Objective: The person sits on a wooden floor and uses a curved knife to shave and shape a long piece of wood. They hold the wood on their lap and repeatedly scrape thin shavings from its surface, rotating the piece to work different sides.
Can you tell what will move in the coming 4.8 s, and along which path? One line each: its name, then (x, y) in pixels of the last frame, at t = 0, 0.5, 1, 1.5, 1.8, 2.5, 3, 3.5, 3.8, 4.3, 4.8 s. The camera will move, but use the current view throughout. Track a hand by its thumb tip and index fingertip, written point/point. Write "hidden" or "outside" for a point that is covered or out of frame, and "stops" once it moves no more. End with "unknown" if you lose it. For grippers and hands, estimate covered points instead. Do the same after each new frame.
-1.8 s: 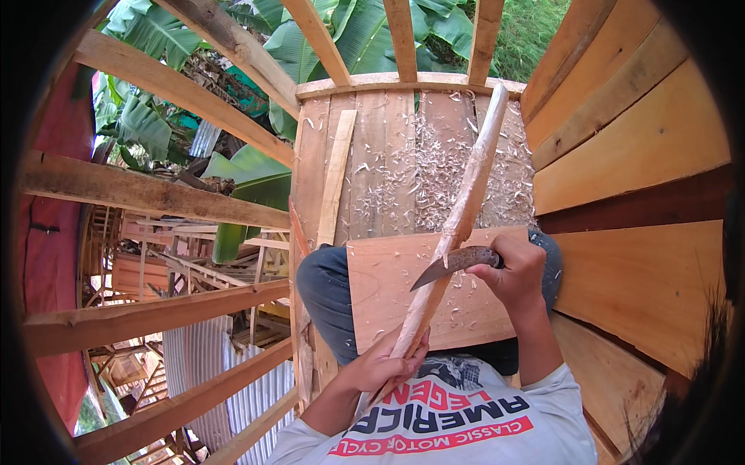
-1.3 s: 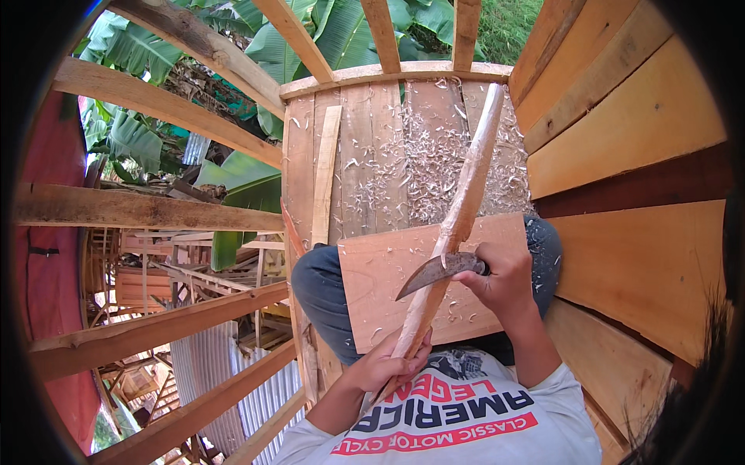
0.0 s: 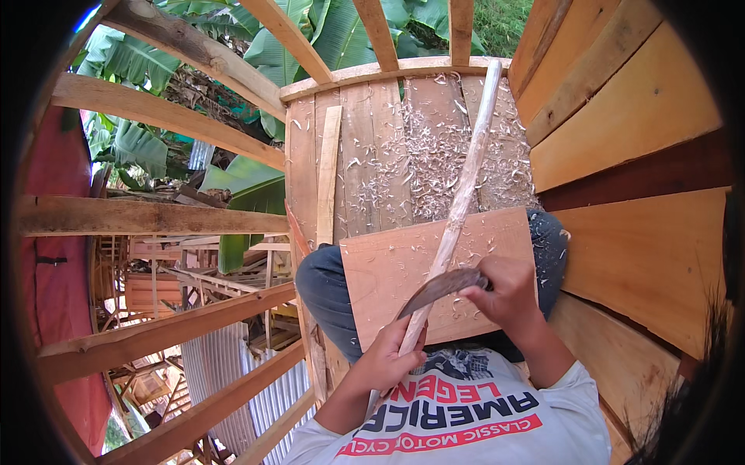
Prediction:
left hand: (421, 357)/(423, 325) (421, 346)/(412, 313) (420, 358)/(416, 324) (421, 361)/(421, 332) (428, 363)/(427, 327) (427, 367)/(430, 342) (416, 341)/(411, 305) (432, 365)/(434, 339) (426, 310)/(399, 278) (448, 309)/(412, 280) (452, 321)/(419, 289)
right hand: (451, 292)/(485, 281) (470, 252)/(502, 253) (468, 276)/(501, 270) (474, 278)/(503, 275) (487, 288)/(507, 285) (483, 282)/(517, 271) (442, 315)/(467, 308) (565, 212)/(565, 236) (499, 269)/(502, 288) (482, 267)/(471, 262) (471, 274)/(475, 275)

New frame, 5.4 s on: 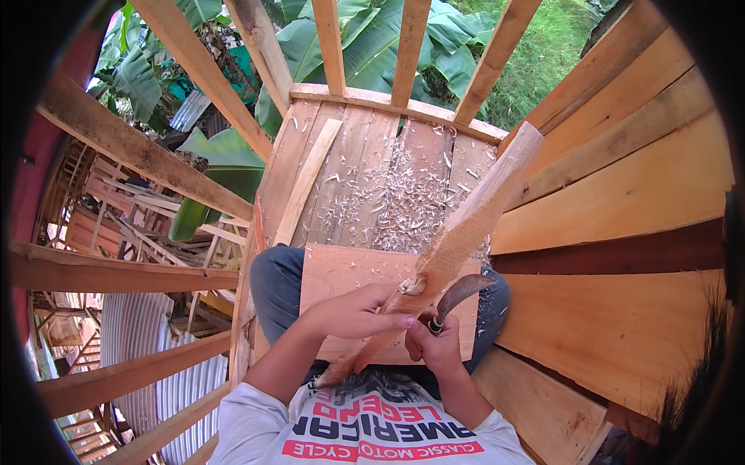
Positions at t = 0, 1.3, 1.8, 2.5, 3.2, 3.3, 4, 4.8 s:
left hand: (413, 323)/(423, 299) (336, 387)/(333, 381) (337, 390)/(333, 385) (334, 394)/(330, 389) (332, 392)/(330, 390) (332, 392)/(331, 390) (327, 393)/(330, 393) (325, 391)/(331, 393)
right hand: (411, 319)/(410, 324) (382, 339)/(404, 341) (391, 323)/(420, 322) (474, 251)/(491, 269) (402, 301)/(437, 301) (405, 296)/(440, 298) (445, 290)/(468, 302) (382, 314)/(418, 314)

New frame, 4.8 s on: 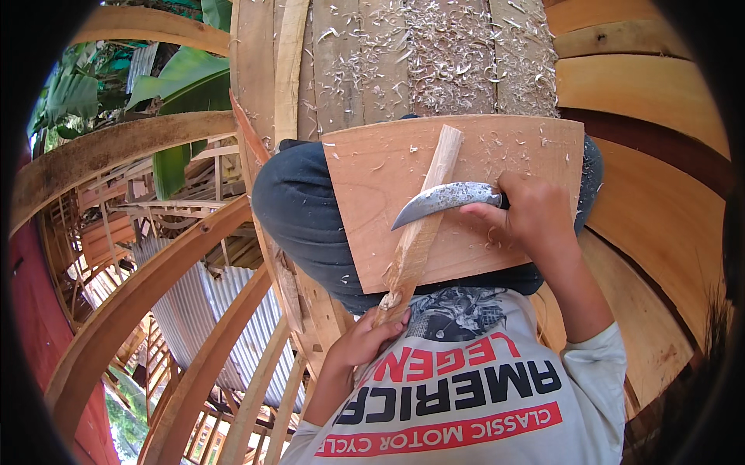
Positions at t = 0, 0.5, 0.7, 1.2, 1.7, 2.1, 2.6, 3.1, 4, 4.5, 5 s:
left hand: (401, 322)/(408, 318) (404, 317)/(409, 313) (405, 323)/(411, 318) (394, 322)/(405, 312) (389, 321)/(403, 312) (389, 321)/(403, 314) (393, 318)/(410, 308) (391, 312)/(409, 299) (404, 327)/(399, 315) (404, 333)/(374, 316) (404, 331)/(383, 305)
right hand: (464, 212)/(507, 201) (471, 183)/(515, 174) (506, 125)/(545, 140) (519, 209)/(540, 217) (475, 254)/(492, 246) (467, 242)/(497, 239) (474, 212)/(515, 203) (489, 169)/(527, 167) (479, 244)/(506, 247) (489, 257)/(517, 256) (490, 232)/(525, 232)

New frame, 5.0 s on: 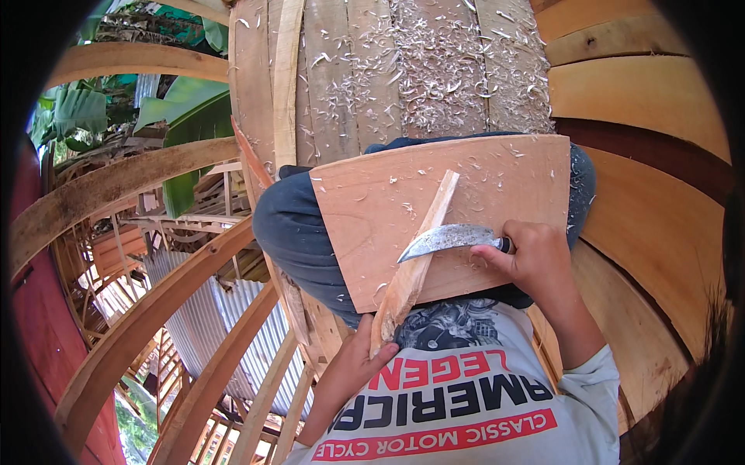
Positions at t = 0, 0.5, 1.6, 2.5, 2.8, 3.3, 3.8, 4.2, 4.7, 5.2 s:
left hand: (397, 343)/(379, 319) (401, 344)/(382, 327) (402, 345)/(386, 325) (404, 348)/(378, 326) (403, 349)/(383, 326) (402, 347)/(382, 320) (402, 344)/(385, 318) (403, 347)/(383, 320) (406, 351)/(388, 321) (413, 356)/(386, 325)
right hand: (474, 250)/(511, 248) (540, 150)/(561, 177) (588, 146)/(599, 180) (481, 279)/(518, 277) (489, 248)/(525, 248) (471, 271)/(514, 261) (523, 165)/(558, 186) (473, 272)/(514, 262) (580, 146)/(595, 180) (486, 313)/(522, 298)

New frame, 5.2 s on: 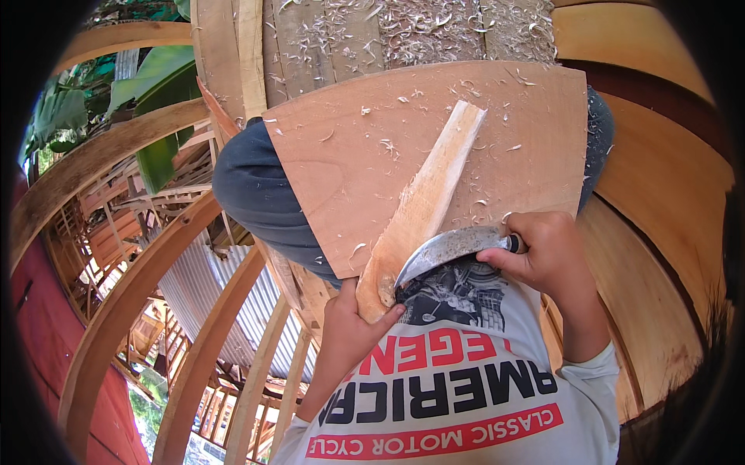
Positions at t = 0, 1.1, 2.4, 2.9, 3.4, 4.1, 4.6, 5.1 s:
left hand: (401, 308)/(371, 274) (400, 299)/(375, 273) (410, 267)/(387, 205) (413, 270)/(394, 217) (417, 282)/(410, 235) (422, 276)/(417, 218) (424, 287)/(419, 259) (388, 267)/(379, 238)
right hand: (478, 258)/(520, 243) (528, 140)/(557, 170) (601, 160)/(558, 173) (517, 199)/(548, 185) (629, 116)/(618, 140) (489, 209)/(551, 189) (638, 81)/(632, 123) (497, 178)/(526, 176)

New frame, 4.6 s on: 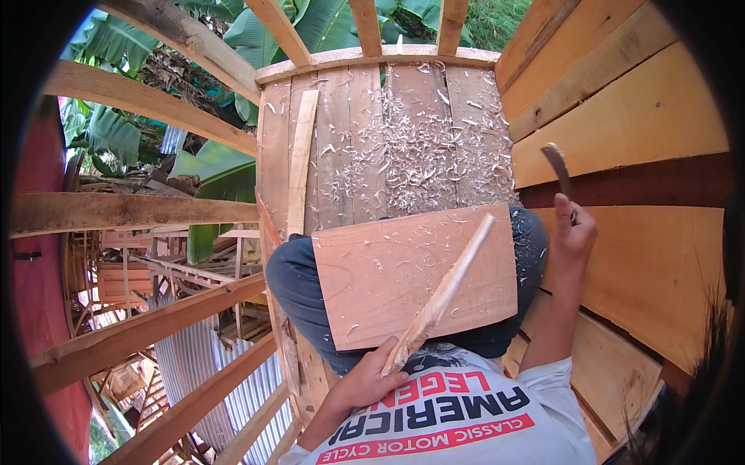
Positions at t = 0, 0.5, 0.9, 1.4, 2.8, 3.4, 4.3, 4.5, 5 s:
left hand: (403, 373)/(401, 354) (374, 348)/(371, 329) (380, 339)/(366, 313) (382, 343)/(368, 319) (380, 397)/(372, 381) stops
right hand: (553, 193)/(562, 226) (445, 284)/(474, 285) (461, 276)/(501, 272) (521, 213)/(546, 241) (499, 262)/(508, 269) (469, 294)/(485, 298) (465, 294)/(483, 298) (469, 284)/(488, 289) (482, 293)/(497, 301)

